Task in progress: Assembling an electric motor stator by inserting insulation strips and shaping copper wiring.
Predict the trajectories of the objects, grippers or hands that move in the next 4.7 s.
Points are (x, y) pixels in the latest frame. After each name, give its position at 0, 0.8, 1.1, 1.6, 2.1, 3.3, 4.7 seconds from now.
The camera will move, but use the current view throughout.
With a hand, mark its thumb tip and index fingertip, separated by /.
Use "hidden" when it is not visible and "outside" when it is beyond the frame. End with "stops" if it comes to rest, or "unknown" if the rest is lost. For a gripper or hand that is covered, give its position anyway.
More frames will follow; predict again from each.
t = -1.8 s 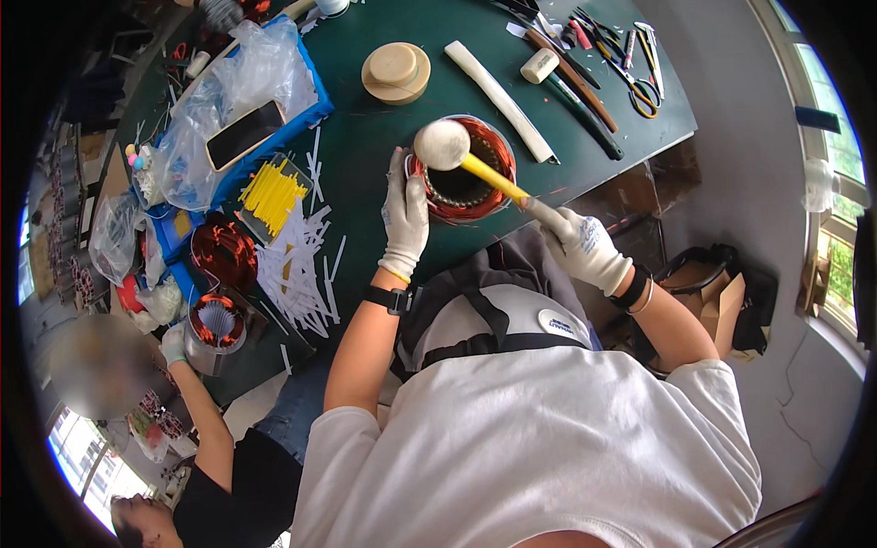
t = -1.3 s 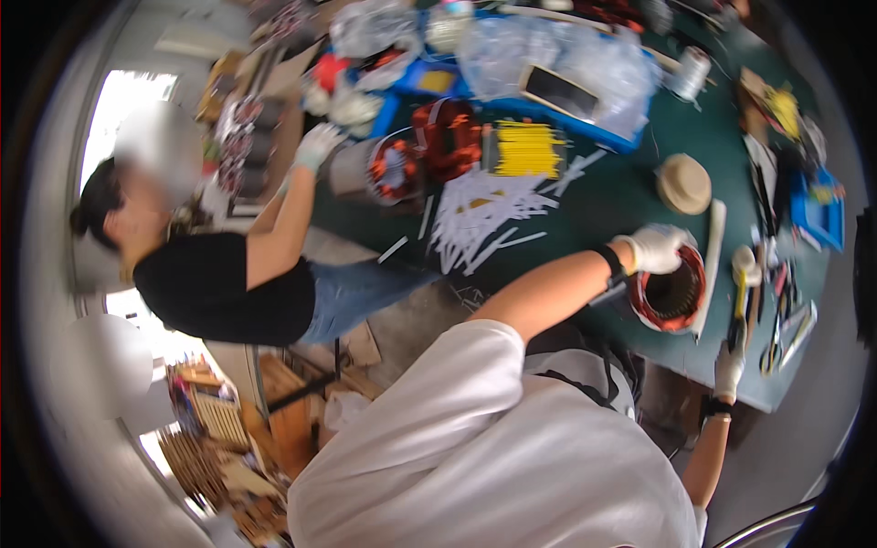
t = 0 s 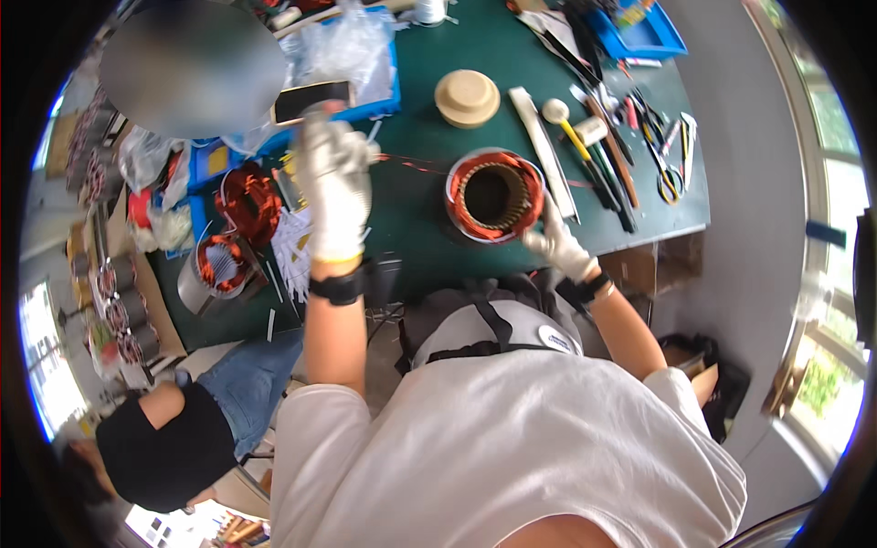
stator with copper windings: (493, 195) (494, 197) (493, 197) (463, 208) (463, 208) (478, 198) (492, 197)
beige round forming plug: (467, 97) (467, 97) (467, 97) (467, 97) (467, 97) (530, 202) (494, 201)
left hand: (311, 117)/(338, 111) (475, 167)/(476, 158) (444, 176)/(450, 176) (294, 170)/(336, 159) (181, 307)/(194, 277) (470, 196)/(451, 169) (461, 138)/(464, 131)
right hand: (519, 241)/(536, 183) (508, 270)/(517, 242) (524, 262)/(530, 231) (617, 239)/(622, 246) (704, 303)/(702, 301) (542, 219)/(547, 156) (561, 169)/(554, 167)

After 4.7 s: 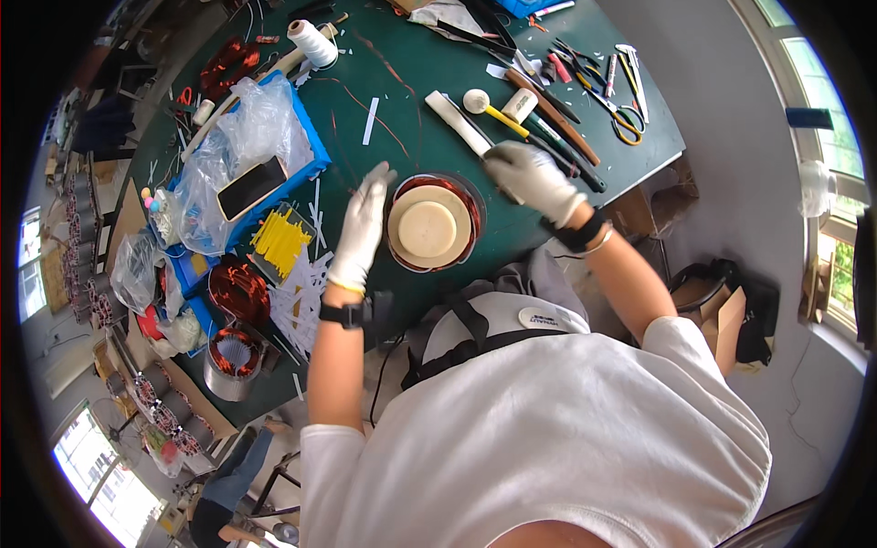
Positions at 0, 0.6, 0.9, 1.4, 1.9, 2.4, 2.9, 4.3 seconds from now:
stator with copper windings: (434, 221) (448, 234) (456, 221) (456, 221) (456, 228) (454, 228) (456, 224) (456, 214)
long white plastic bar: (469, 133) (472, 139) (480, 138) (529, 154) (490, 214) (460, 211) (469, 207) (520, 176)
left hand: (380, 180)/(387, 166) (496, 239)/(507, 201) (469, 138)/(468, 162) (481, 280)/(493, 218) (447, 234)/(446, 225) (439, 217)/(439, 214) (443, 222)/(442, 219) (443, 230)/(444, 220)
right hand: (494, 164)/(490, 163) (507, 189)/(509, 168) (510, 176)/(515, 164) (563, 232)/(532, 215) (504, 248)/(488, 254) (483, 247)/(467, 261) (494, 237)/(484, 242) (515, 217)/(498, 227)

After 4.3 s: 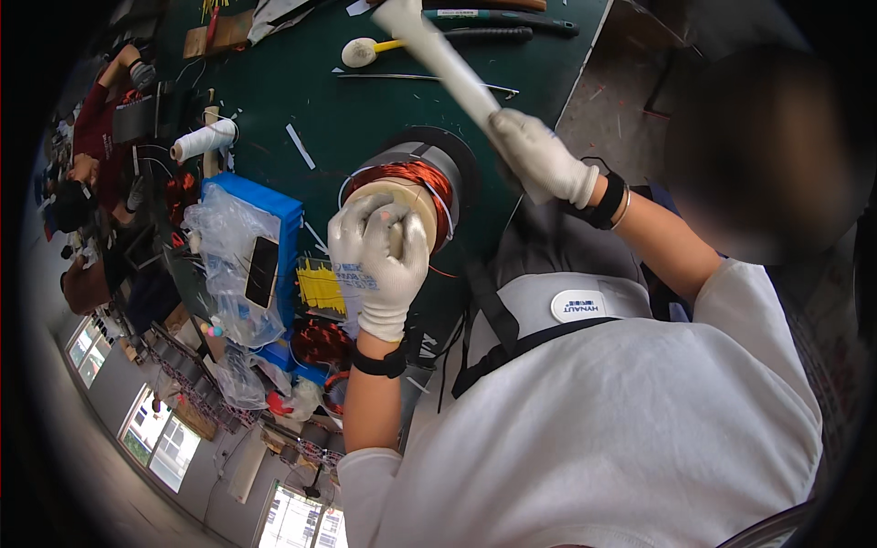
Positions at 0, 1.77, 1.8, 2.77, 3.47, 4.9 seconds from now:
beige round forming plug: (393, 221) (403, 213) (403, 212) (402, 215) (401, 222) (411, 228)
long white plastic bar: (462, 85) (508, 85) (455, 110) (419, 152) (434, 123) (413, 148)
left hand: (401, 220)/(393, 212) (410, 210)/(393, 201) (409, 210)/(393, 202) (411, 208)/(393, 203) (411, 221)/(408, 211) (439, 242)/(432, 227)
right hand: (476, 143)/(475, 159) (489, 126)/(483, 141) (489, 129)/(481, 138) (475, 172)/(481, 170) (489, 121)/(493, 148) (461, 148)/(475, 154)

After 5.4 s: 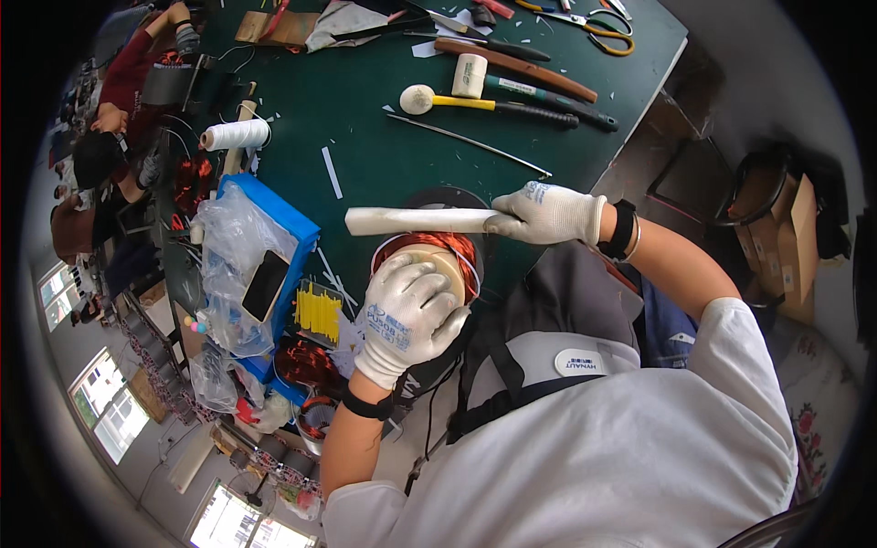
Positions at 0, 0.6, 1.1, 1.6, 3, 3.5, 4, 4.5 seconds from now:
stator with copper windings: (432, 253) (453, 239) (448, 255) (460, 321) (430, 246) (431, 247) (450, 266) (451, 266)
beige round forming plug: (423, 278) (461, 250) (427, 243) (425, 313) (387, 227) (386, 230) (408, 257) (412, 257)
long white plastic bar: (445, 221) outside outside outside outside hidden hidden hidden
thin metal rod: (470, 142) (470, 142) (470, 142) (470, 142) (563, 310) (600, 278) (589, 321) (553, 308)
left hand: (461, 314)/(452, 302) (341, 382)/(330, 378) (453, 291)/(412, 269) (346, 399)/(301, 405) (398, 229)/(355, 223) (401, 236)/(366, 220) (437, 259)/(416, 240) (440, 262)/(406, 250)
right hand: (491, 228)/(500, 223) (532, 122)/(526, 106) (546, 156)/(536, 130) (531, 163)/(526, 143) (582, 331)/(589, 340) (581, 315)/(588, 321) (592, 350)/(599, 354) (570, 336)/(568, 338)

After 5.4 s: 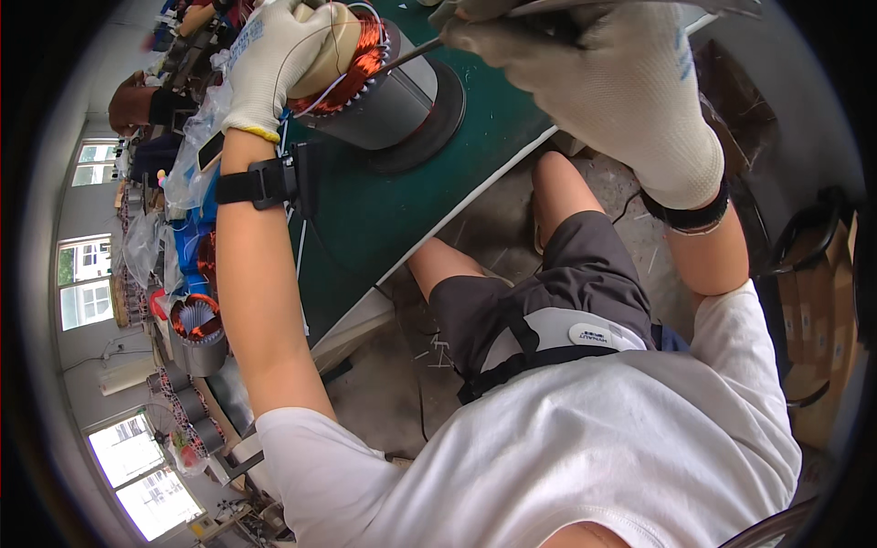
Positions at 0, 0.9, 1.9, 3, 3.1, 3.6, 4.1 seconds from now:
thin metal rod: (534, 8) (635, 65) (564, 85) (606, 131) (594, 134) (575, 123) (633, 133)
right hand: (513, 74)/(513, 62) (620, 68)/(651, 54) (496, 88)/(520, 85) (576, 153)/(600, 141) (569, 145)/(589, 136) (556, 122)/(568, 115) (610, 140)/(625, 127)

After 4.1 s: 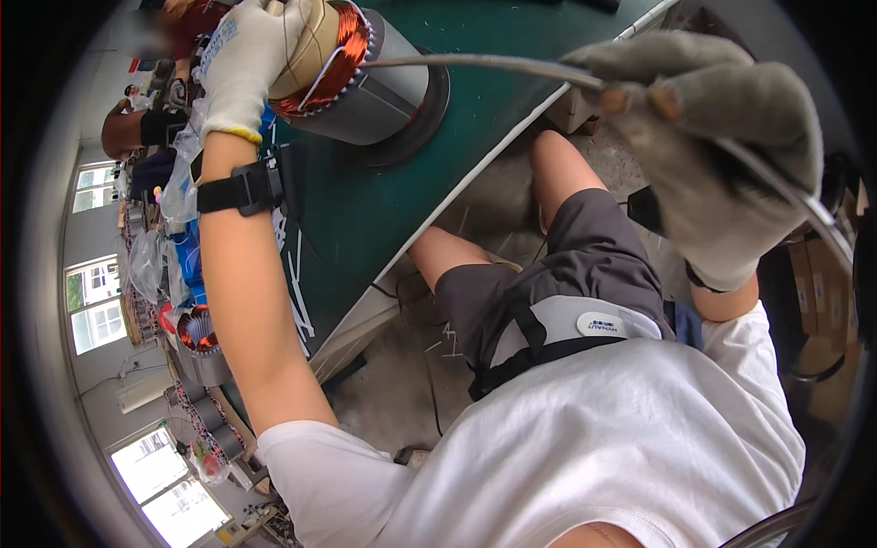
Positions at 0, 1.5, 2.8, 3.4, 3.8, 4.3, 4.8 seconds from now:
thin metal rod: (623, 93) (661, 90) (593, 84) (534, 179) (622, 29) (531, 160) (599, 133)
right hand: (597, 103)/(610, 83) (633, 89)/(662, 67) (501, 89)/(523, 65) (533, 205)/(541, 200) (466, 55)/(459, 35) (514, 175)/(513, 168) (544, 134)/(567, 131)

